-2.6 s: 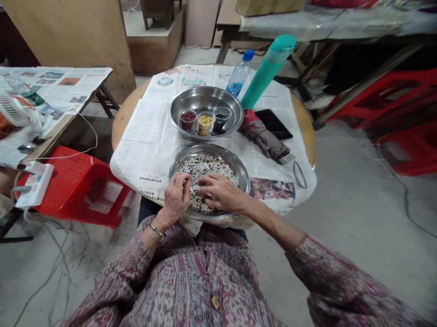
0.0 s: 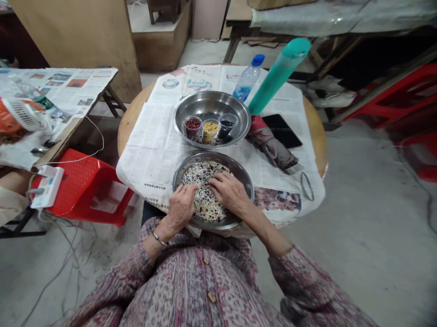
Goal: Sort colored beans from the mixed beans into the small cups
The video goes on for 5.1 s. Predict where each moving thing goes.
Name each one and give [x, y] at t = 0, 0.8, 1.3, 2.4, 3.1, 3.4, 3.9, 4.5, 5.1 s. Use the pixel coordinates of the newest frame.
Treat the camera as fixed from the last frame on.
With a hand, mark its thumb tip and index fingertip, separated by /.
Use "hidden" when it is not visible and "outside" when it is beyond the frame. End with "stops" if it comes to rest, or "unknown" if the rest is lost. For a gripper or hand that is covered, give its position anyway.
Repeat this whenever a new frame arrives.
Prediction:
red beans: hidden hidden hidden [205, 199] [196, 152] [195, 123] hidden hidden hidden
left hand: [193, 192]/[199, 190] [197, 192]/[200, 188] [198, 193]/[200, 193] [205, 198]/[208, 200] [197, 152]/[199, 152] [189, 127]/[196, 123] [202, 173]/[208, 172] [207, 169]/[213, 171] [210, 177]/[212, 176]
right hand: [211, 186]/[209, 186] [221, 192]/[213, 189] [210, 191]/[206, 189] [206, 198]/[208, 207] [212, 206]/[208, 205] stops

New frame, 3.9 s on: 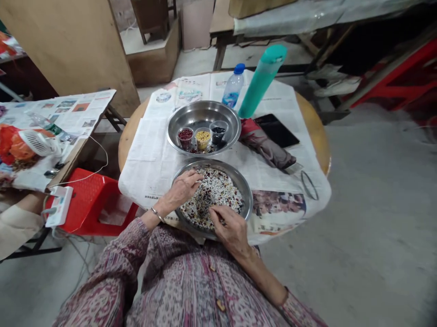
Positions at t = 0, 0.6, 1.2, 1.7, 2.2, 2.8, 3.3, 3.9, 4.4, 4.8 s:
red beans: hidden hidden [205, 186] [208, 191] [202, 184] [189, 130] hidden hidden hidden hidden
left hand: [199, 182]/[204, 180] [204, 176]/[210, 178] [206, 185]/[209, 184] [212, 191]/[213, 186] [202, 182]/[205, 179] [188, 126]/[195, 122] [186, 129]/[190, 125] [177, 193]/[182, 185] stops
right hand: [212, 211]/[208, 211] [211, 211]/[208, 212] [210, 211]/[208, 212] [210, 211]/[208, 211] [210, 211]/[208, 211] [210, 211]/[207, 212] [211, 211]/[207, 211] [209, 211]/[206, 211] [206, 205]/[201, 205] [204, 185]/[201, 186]

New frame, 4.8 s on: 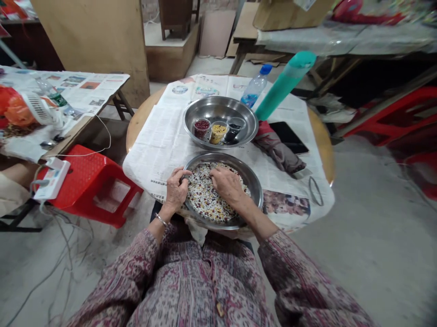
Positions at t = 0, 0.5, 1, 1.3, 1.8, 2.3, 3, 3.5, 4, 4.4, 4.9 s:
left hand: [183, 180]/[191, 175] [183, 180]/[192, 175] [183, 180]/[191, 175] [182, 180]/[191, 176] [182, 180]/[191, 175] [182, 180]/[191, 175] [182, 179]/[191, 175] [183, 179]/[191, 175] [183, 179]/[191, 175] [183, 179]/[191, 175] [197, 175]/[200, 172]
right hand: [213, 176]/[209, 178] [218, 181]/[215, 182] [217, 183]/[212, 183] [218, 185]/[213, 184] [205, 176]/[200, 175] [207, 176]/[203, 177] [227, 205]/[220, 204] stops

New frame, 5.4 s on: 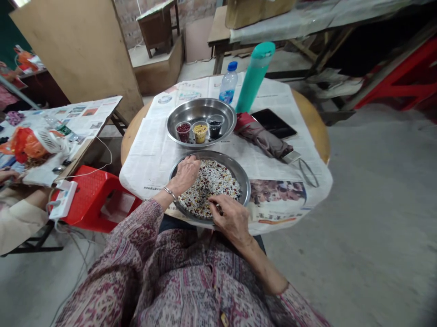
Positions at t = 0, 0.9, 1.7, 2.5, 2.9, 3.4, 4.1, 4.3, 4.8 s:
red beans: hidden hidden [207, 197] [209, 193] [198, 172] [189, 125] hidden hidden hidden
left hand: [196, 167]/[199, 168] [200, 192]/[204, 192] [207, 198]/[215, 199] [208, 198]/[213, 189] [197, 171]/[201, 167] [184, 128]/[192, 125] [185, 160]/[191, 161] [176, 178]/[181, 176] [173, 182]/[181, 180]
right hand: [212, 202]/[208, 202] [212, 203]/[207, 201] [213, 201]/[208, 201] [220, 199]/[209, 191] [218, 199]/[209, 192] [217, 200]/[209, 192] [216, 201]/[207, 196] [206, 203]/[200, 200] [204, 179]/[200, 178]

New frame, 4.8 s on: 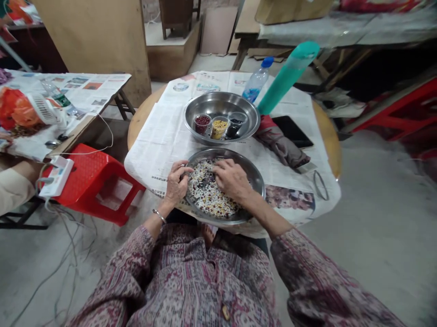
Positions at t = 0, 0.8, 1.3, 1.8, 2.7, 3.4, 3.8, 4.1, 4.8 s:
right hand: [217, 176]/[212, 174] [203, 170]/[198, 167] [211, 212]/[204, 211] [226, 183]/[230, 175] [221, 185]/[218, 181] [215, 170]/[215, 164] [210, 210]/[204, 209] [219, 178]/[213, 176] [232, 180]/[227, 174]

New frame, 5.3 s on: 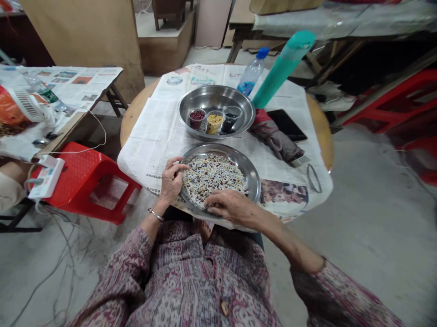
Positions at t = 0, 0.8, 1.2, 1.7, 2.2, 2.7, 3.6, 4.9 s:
left hand: [181, 169]/[189, 169] [197, 174]/[200, 167] [215, 176]/[221, 173] [228, 201]/[235, 197] [210, 177]/[209, 173] [223, 184]/[227, 188] [206, 175]/[211, 177] [214, 185]/[218, 189]
right hand: [208, 207]/[203, 208] [228, 192]/[225, 193] [232, 191]/[229, 196] [239, 193]/[236, 195] [233, 191]/[229, 193] [236, 193]/[232, 193] [236, 193]/[231, 192] [242, 193]/[239, 192]

